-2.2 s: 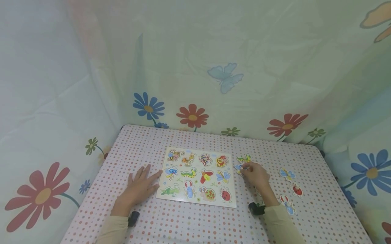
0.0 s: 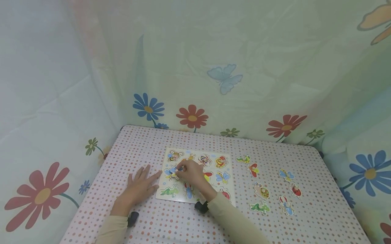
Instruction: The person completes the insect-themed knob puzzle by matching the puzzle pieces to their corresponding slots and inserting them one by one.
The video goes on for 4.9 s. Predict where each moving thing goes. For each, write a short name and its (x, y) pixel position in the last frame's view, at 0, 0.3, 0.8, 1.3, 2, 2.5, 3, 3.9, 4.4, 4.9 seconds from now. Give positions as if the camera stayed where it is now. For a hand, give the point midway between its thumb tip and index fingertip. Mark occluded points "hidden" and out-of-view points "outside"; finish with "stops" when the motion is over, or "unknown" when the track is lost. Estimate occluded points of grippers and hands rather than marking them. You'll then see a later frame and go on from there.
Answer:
right hand: (185, 171) (180, 172) (178, 173) (178, 174) (194, 167) (211, 170) (233, 163) (253, 156) stops

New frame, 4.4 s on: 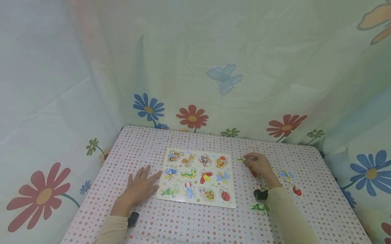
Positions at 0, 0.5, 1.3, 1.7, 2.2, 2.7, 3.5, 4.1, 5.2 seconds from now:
green caterpillar puzzle piece: (244, 160) (243, 159) (237, 161) (227, 163) (210, 167) (193, 171) (187, 173) stops
right hand: (253, 159) (253, 158) (247, 159) (236, 163) (220, 167) (203, 171) (195, 172) stops

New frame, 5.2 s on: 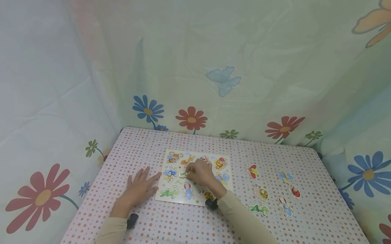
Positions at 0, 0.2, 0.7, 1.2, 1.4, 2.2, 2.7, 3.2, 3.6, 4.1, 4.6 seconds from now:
right hand: (194, 175) (194, 175) (195, 176) (195, 176) (195, 177) (214, 165) (237, 164) (257, 161) (261, 165) (261, 169) (261, 170)

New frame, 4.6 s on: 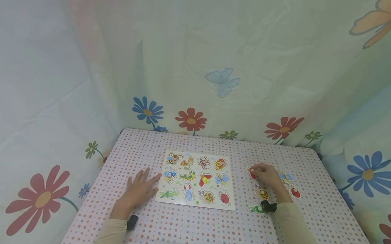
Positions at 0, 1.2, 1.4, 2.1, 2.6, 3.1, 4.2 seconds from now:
red and yellow firefly puzzle piece: (253, 173) (229, 171) (223, 172) (207, 177) (205, 178) stops
right hand: (260, 170) (237, 168) (232, 169) (216, 175) (213, 176) (212, 178) (216, 176)

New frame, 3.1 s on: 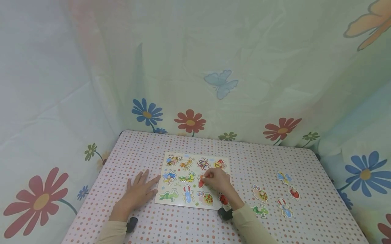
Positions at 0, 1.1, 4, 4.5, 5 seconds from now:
blue-winged dragonfly puzzle piece: (284, 179) (284, 179) (284, 178) (279, 176) (259, 176)
right hand: (212, 179) (216, 177) (297, 179) (293, 175) (271, 174)

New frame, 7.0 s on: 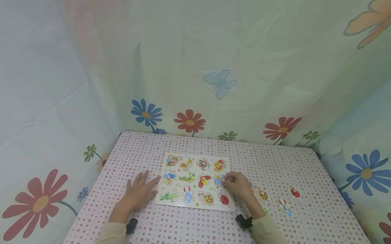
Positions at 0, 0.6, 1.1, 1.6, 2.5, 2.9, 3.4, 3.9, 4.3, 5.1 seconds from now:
green grasshopper puzzle piece: (258, 211) (258, 211) (258, 211) (258, 211) (258, 211) (258, 211) (258, 211) (259, 210) (258, 210) (237, 198)
right hand: (232, 181) (232, 181) (232, 181) (238, 178) (266, 190) (268, 202) (267, 207) (266, 210) (267, 209) (247, 197)

